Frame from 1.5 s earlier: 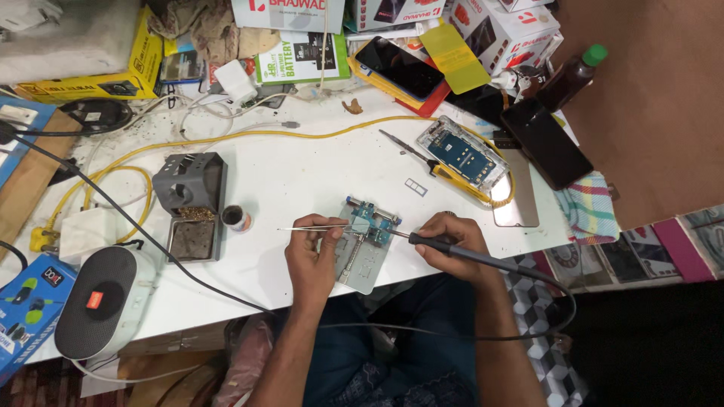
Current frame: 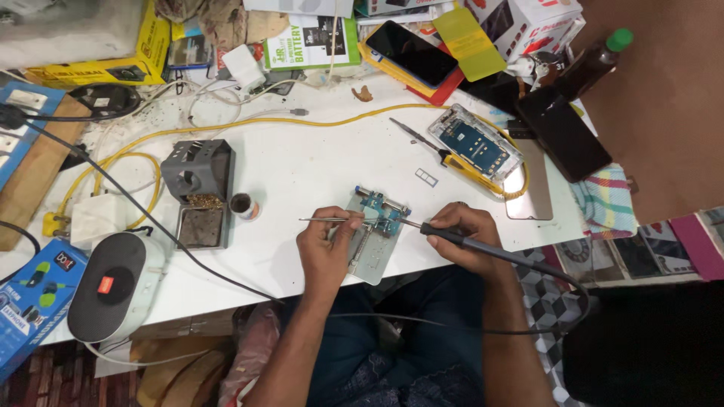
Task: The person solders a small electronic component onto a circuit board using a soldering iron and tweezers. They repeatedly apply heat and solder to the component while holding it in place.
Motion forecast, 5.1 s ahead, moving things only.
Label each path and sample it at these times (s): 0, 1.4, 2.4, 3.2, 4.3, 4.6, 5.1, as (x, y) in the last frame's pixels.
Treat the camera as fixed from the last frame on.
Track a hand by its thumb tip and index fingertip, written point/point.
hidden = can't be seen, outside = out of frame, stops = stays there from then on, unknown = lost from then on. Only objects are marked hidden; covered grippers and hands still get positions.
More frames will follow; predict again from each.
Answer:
right hand: (432, 241)/(436, 230) (431, 238)/(435, 229) (419, 242)/(421, 229) (417, 236)/(425, 229) stops

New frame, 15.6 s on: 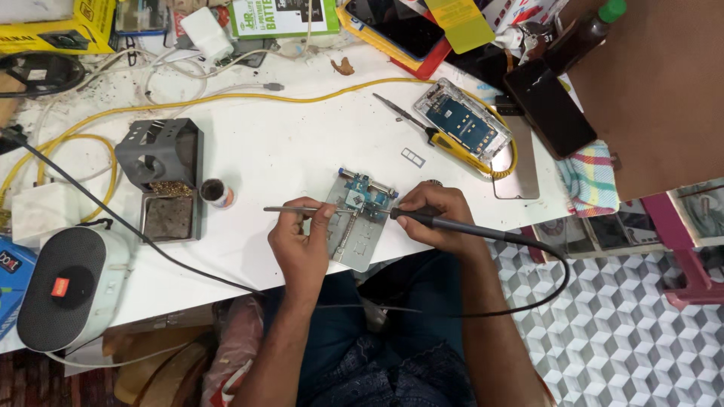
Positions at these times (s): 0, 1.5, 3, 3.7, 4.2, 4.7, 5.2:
black soldering iron: (433, 222) (444, 222) (444, 221) (449, 222) stops
right hand: (402, 222)/(408, 213) (412, 220)/(419, 216) (413, 218)/(421, 214) (418, 219)/(424, 215) stops

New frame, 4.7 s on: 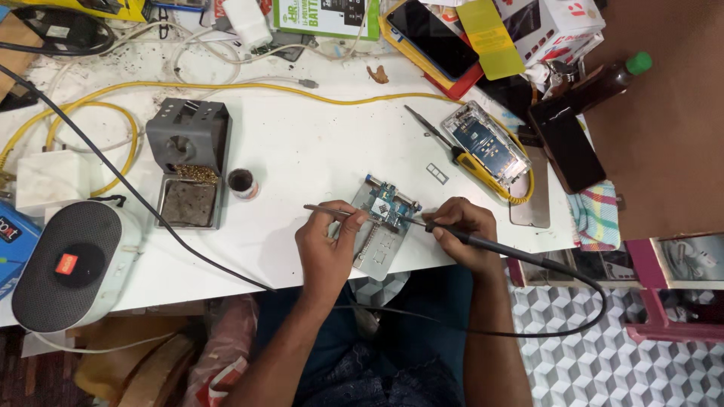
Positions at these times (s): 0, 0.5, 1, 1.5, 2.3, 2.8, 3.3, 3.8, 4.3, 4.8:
black soldering iron: (467, 239) (467, 238) (469, 240) (469, 241) (468, 241) (467, 239) (467, 239) (485, 233) stops
left hand: (363, 212)/(355, 210) (363, 212)/(355, 210) (362, 212)/(354, 210) (362, 211)/(352, 209) (362, 212)/(354, 209) (361, 211)/(352, 209) (361, 211)/(351, 209) (359, 214)/(350, 209) (356, 219)/(346, 217) (352, 216)/(339, 219)
right hand: (435, 230)/(444, 227) (436, 230)/(445, 227) (438, 234)/(445, 230) (438, 232)/(445, 231) (438, 233)/(443, 231) (436, 230)/(443, 228) (436, 231)/(443, 227) (453, 220)/(462, 218) (451, 220)/(457, 215) (454, 218)/(457, 215)

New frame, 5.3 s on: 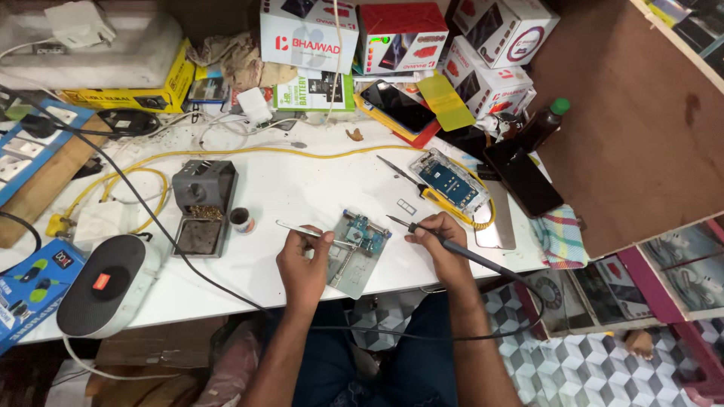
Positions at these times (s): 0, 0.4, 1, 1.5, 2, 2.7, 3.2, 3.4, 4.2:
black soldering iron: (443, 243) (439, 241) (441, 239) (437, 241) (430, 250) (423, 268) stops
left hand: (330, 233)/(321, 234) (322, 232)/(318, 232) (315, 234)/(312, 235) (312, 233)/(309, 227) (316, 230)/(312, 224) (327, 235)/(324, 228) stops
right hand: (419, 230)/(422, 229) (413, 232)/(416, 232) (417, 233)/(422, 228) (411, 240)/(413, 226) (406, 249)/(409, 246) (403, 259)/(409, 251) (399, 259)/(404, 251) stops

